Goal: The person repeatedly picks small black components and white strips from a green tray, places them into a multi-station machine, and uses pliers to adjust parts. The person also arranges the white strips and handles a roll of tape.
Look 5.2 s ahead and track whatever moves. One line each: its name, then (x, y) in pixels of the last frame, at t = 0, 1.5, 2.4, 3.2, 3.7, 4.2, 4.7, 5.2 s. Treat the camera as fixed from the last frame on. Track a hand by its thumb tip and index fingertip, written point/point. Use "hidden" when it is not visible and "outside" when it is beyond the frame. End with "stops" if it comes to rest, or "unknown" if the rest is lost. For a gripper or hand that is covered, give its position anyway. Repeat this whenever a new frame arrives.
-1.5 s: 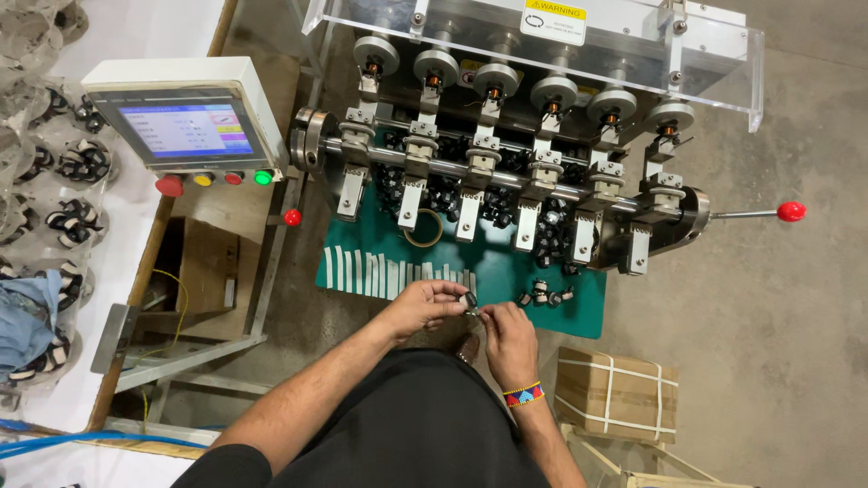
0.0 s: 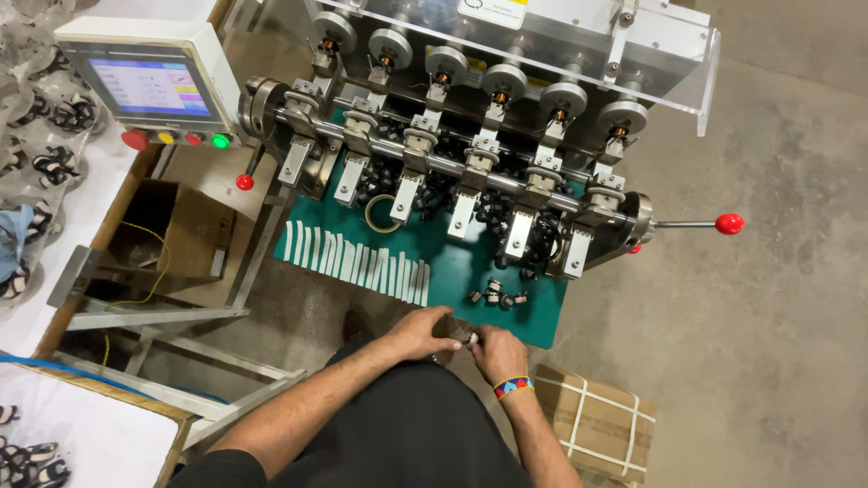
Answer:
left hand: (456, 343)/(450, 307) (469, 239)/(457, 189) (461, 257)/(474, 227) (383, 234)/(389, 207) (468, 243)/(461, 197) (444, 237)/(454, 216) (443, 229)/(451, 218) (418, 241)/(437, 252)
right hand: (471, 340)/(478, 336) (463, 398)/(467, 401) (458, 394)/(461, 396) (455, 378)/(459, 382) (462, 404)/(464, 407) (464, 407)/(466, 409) (462, 405)/(462, 406) (457, 350)/(461, 352)

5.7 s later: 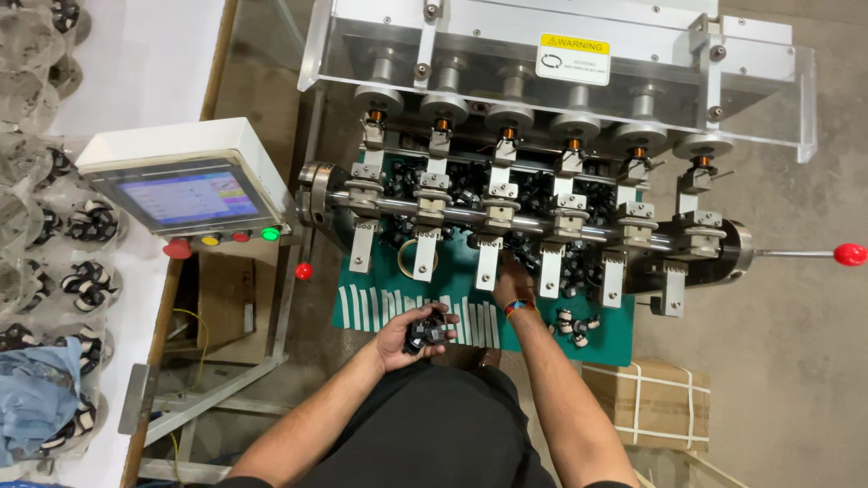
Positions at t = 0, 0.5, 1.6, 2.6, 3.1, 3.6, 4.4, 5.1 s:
small black bobbin: hidden hidden hidden (607, 348) (598, 314) (608, 316) stops
small black bobbin: hidden hidden hidden hidden hidden hidden (542, 352) (543, 304)
left hand: (428, 306)/(448, 307) (431, 309)/(439, 312) (530, 336)/(534, 322) (556, 341)/(560, 316) (498, 333)/(495, 334) (511, 323)/(506, 316) (510, 336)/(518, 309) (474, 328)/(479, 325)
right hand: (492, 265)/(498, 240) (476, 278)/(481, 267) (615, 323)/(606, 318) (549, 330)/(543, 320) (572, 291)/(559, 292) (556, 308)/(537, 312) (519, 336)/(528, 325) (527, 286)/(522, 285)

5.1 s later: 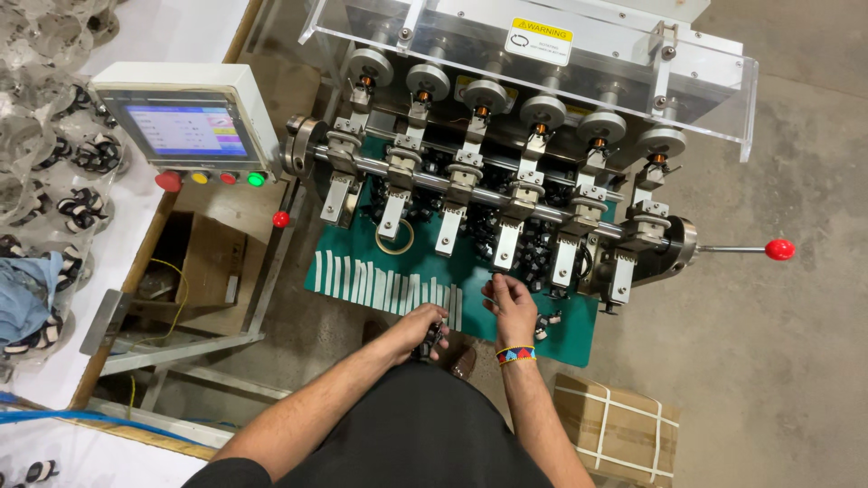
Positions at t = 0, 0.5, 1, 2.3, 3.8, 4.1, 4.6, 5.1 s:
small black bobbin: hidden hidden (440, 290) (440, 263) stops
small black bobbin: hidden hidden hidden (383, 279) (383, 247) stops
small black bobbin: hidden hidden hidden hidden (309, 262) (321, 233) (328, 231) (330, 232)
left hand: (443, 312)/(449, 312) (446, 312)/(450, 311) (439, 282)/(440, 297) (401, 289)/(401, 279) (343, 263)/(354, 273) (341, 291)/(346, 295) (326, 333)/(320, 332) (323, 357)/(317, 362)
right hand: (498, 277)/(495, 278) (506, 279)/(498, 281) (449, 305)/(448, 295) (424, 293)/(421, 293) (367, 277)/(366, 275) (375, 247)/(372, 247) (377, 242)/(371, 246) (413, 299)/(423, 284)

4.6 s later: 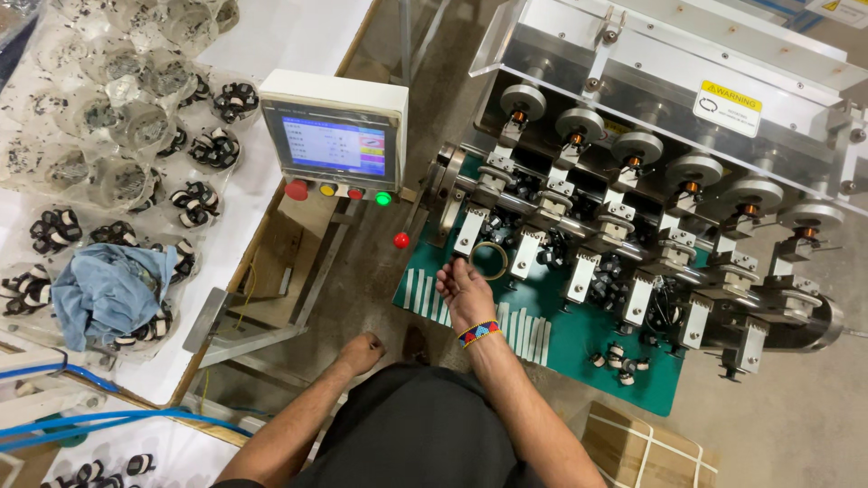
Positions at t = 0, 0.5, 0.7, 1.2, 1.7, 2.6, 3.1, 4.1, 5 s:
bunch of white-taped black coils: (618, 362) (618, 362) (618, 362) (618, 362) (611, 356) (590, 344) (591, 344) (598, 348) (588, 338)
left hand: (395, 343)/(386, 340) (388, 365)/(379, 369) (396, 357)/(387, 363) (406, 367)/(397, 375) (417, 379)/(407, 379) (417, 392)/(406, 392) (417, 391)/(407, 392) (419, 388)/(408, 389) (414, 404)/(403, 403)
right hand: (462, 259)/(454, 262) (493, 322)/(501, 307) (568, 352)/(593, 338) (625, 340)/(628, 332) (566, 354)/(596, 324) (563, 349)/(573, 324) (560, 345)/(572, 328) (570, 351)/(580, 330) (569, 347)/(570, 325)

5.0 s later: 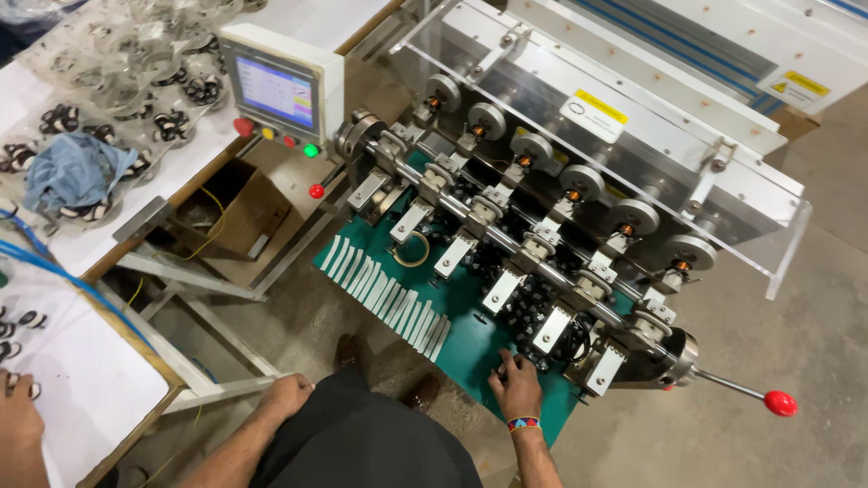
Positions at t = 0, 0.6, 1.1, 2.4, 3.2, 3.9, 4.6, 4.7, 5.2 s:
roll of masking tape: (410, 248) (410, 248) (410, 248) (419, 251) (452, 408) (461, 420) (444, 419) (445, 418) (461, 412)
bunch of white-taped black coils: (510, 366) (503, 354) (230, 348) (78, 394) hidden hidden hidden hidden hidden
left hand: (323, 379)/(315, 378) (287, 395)/(280, 397) (256, 430)/(252, 429) (284, 390)/(281, 391) (452, 395)/(450, 381) (493, 365)/(496, 362) (449, 422)/(451, 401) (448, 417)/(448, 401) (480, 365)/(486, 358)
right hand: (492, 373)/(500, 351) (483, 336)/(493, 315) (221, 361)/(203, 343) (420, 273)/(422, 255) (447, 426)/(452, 419) (474, 401)/(452, 403) (433, 407)/(440, 401) (436, 407)/(440, 404) (467, 397)/(448, 403)

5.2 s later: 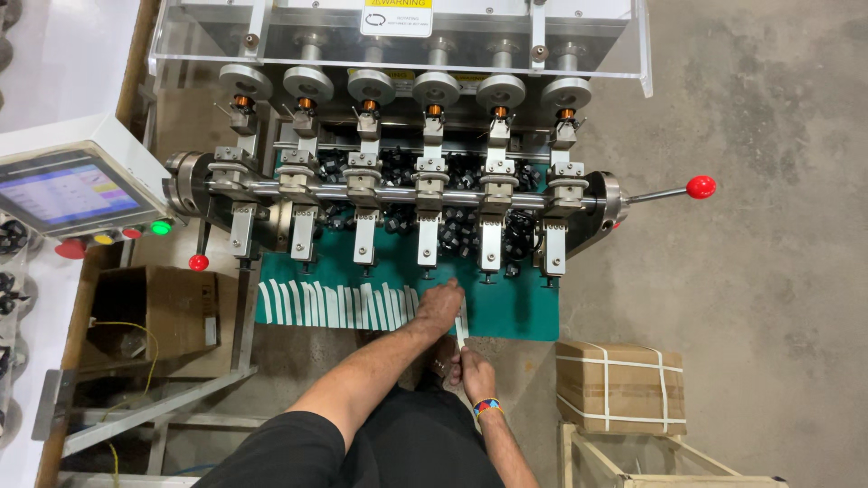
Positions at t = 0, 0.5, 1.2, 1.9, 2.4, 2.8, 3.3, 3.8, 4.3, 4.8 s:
roll of masking tape: (462, 358) (466, 365) (457, 355) (452, 361) (444, 363) (447, 356) (447, 363) (438, 365) stops
white tape strip: hidden hidden hidden hidden hidden (443, 337) (443, 323) stops
left hand: (457, 306)/(458, 297) (461, 317)/(456, 292) (456, 327)/(447, 296) (455, 306)/(452, 290) (447, 356)/(437, 330) (446, 336)/(438, 327) (444, 293)/(444, 296) (437, 362)/(431, 336) (438, 301)/(436, 299) (434, 319)/(424, 288)
right hand: (463, 340)/(451, 355) (452, 328)/(444, 345) (441, 350)/(446, 358) (455, 329)/(441, 344) (427, 360)/(430, 355) (441, 350)/(434, 356) (445, 335)/(434, 352) (417, 361)/(427, 356) (439, 339)/(426, 357) (420, 345)/(426, 366)

